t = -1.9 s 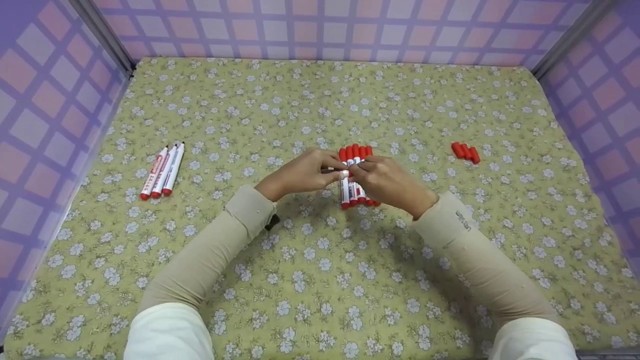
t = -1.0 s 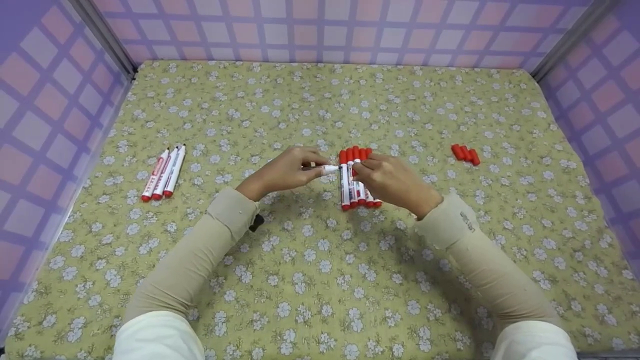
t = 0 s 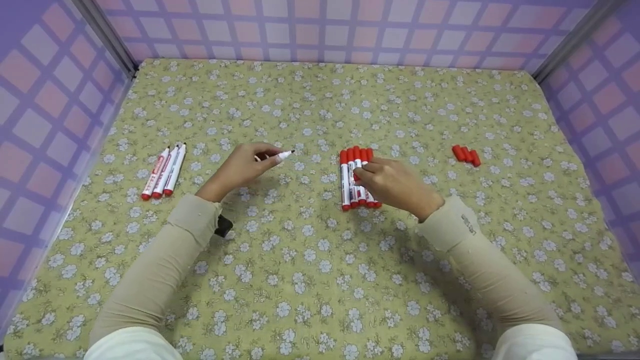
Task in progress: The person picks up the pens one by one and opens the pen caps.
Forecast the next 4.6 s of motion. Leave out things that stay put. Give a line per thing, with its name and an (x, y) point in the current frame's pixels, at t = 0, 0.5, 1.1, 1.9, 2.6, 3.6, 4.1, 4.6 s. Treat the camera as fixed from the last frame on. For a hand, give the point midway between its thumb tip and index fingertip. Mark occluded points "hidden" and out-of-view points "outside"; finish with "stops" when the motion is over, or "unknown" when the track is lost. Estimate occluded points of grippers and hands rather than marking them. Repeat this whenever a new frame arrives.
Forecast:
white marker pen with red end: (274, 159) (237, 166) (211, 164) (177, 153) (154, 161) (150, 169) (146, 175) (142, 180)
left hand: (279, 154) (251, 147) (224, 141) (182, 136) (156, 145) (148, 159) (157, 148) (191, 145)
right hand: (352, 176) (353, 178) (354, 179) (355, 179) (355, 179) (355, 180) (359, 175) (373, 160)

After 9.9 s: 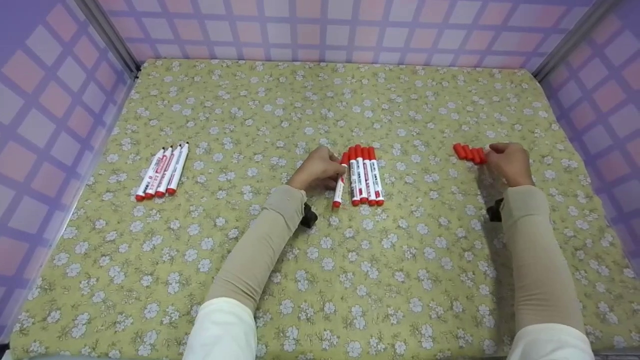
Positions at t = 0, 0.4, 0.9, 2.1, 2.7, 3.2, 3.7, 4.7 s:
white marker pen with red end: (340, 182) (340, 180) (334, 174) (345, 162) (344, 160) (346, 161) stops
red pen cap: (345, 158) (348, 154) (357, 153) (363, 162) (360, 160) (361, 162) (356, 163) hidden
left hand: (339, 165) (344, 163) (344, 155) (348, 160) (350, 159) (351, 160) stops
right hand: (483, 144) (474, 140) (452, 135) (379, 145) (358, 155) (348, 161) (349, 166) (353, 165)

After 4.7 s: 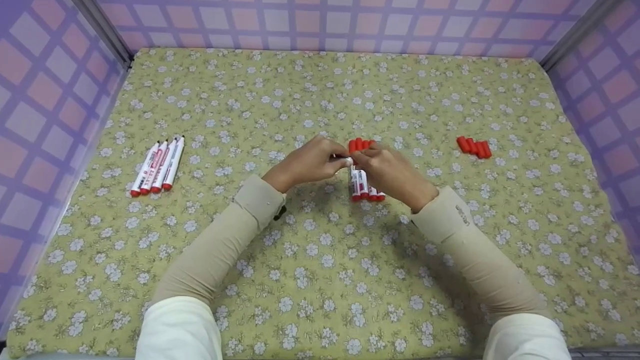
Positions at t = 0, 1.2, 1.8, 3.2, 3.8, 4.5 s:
white marker pen with red end: (344, 160) (337, 156) (320, 153) (225, 139) (183, 145) (152, 144)
left hand: (350, 159) (339, 156) (322, 152) (235, 122) (195, 121) (158, 131)

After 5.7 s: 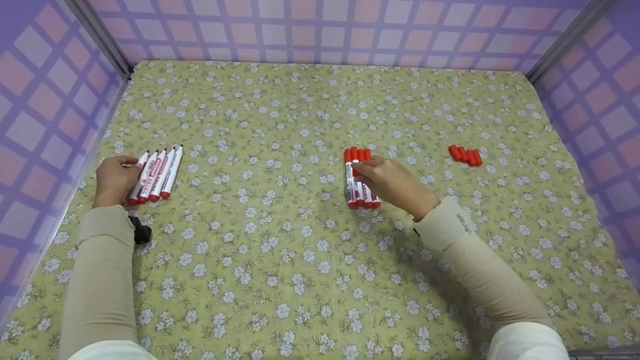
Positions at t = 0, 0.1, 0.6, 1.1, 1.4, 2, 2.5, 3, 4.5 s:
red pen cap: (356, 171) (356, 171) (358, 171) (362, 170) (367, 160) (391, 148) (411, 146) (435, 141) (481, 147)
left hand: (137, 158) (138, 159) (136, 158) (140, 152) (154, 145) (206, 147) (253, 155) (297, 165) (345, 165)
right hand: (350, 172) (351, 172) (352, 172) (357, 169) (363, 160) (386, 146) (404, 143) (429, 138) (478, 141)

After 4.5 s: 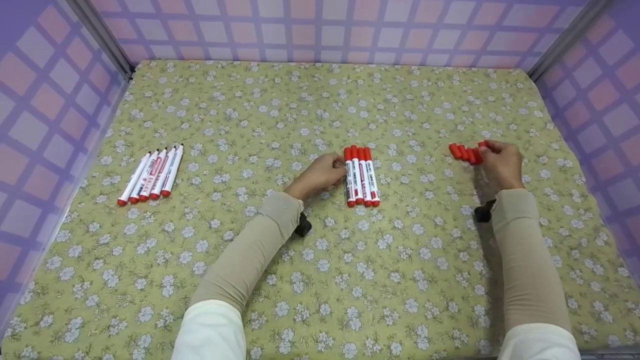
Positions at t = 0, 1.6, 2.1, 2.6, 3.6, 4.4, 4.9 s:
white marker pen with red cap: (349, 179) (349, 180) (346, 180) (345, 177) (334, 167) (346, 163) (347, 166)

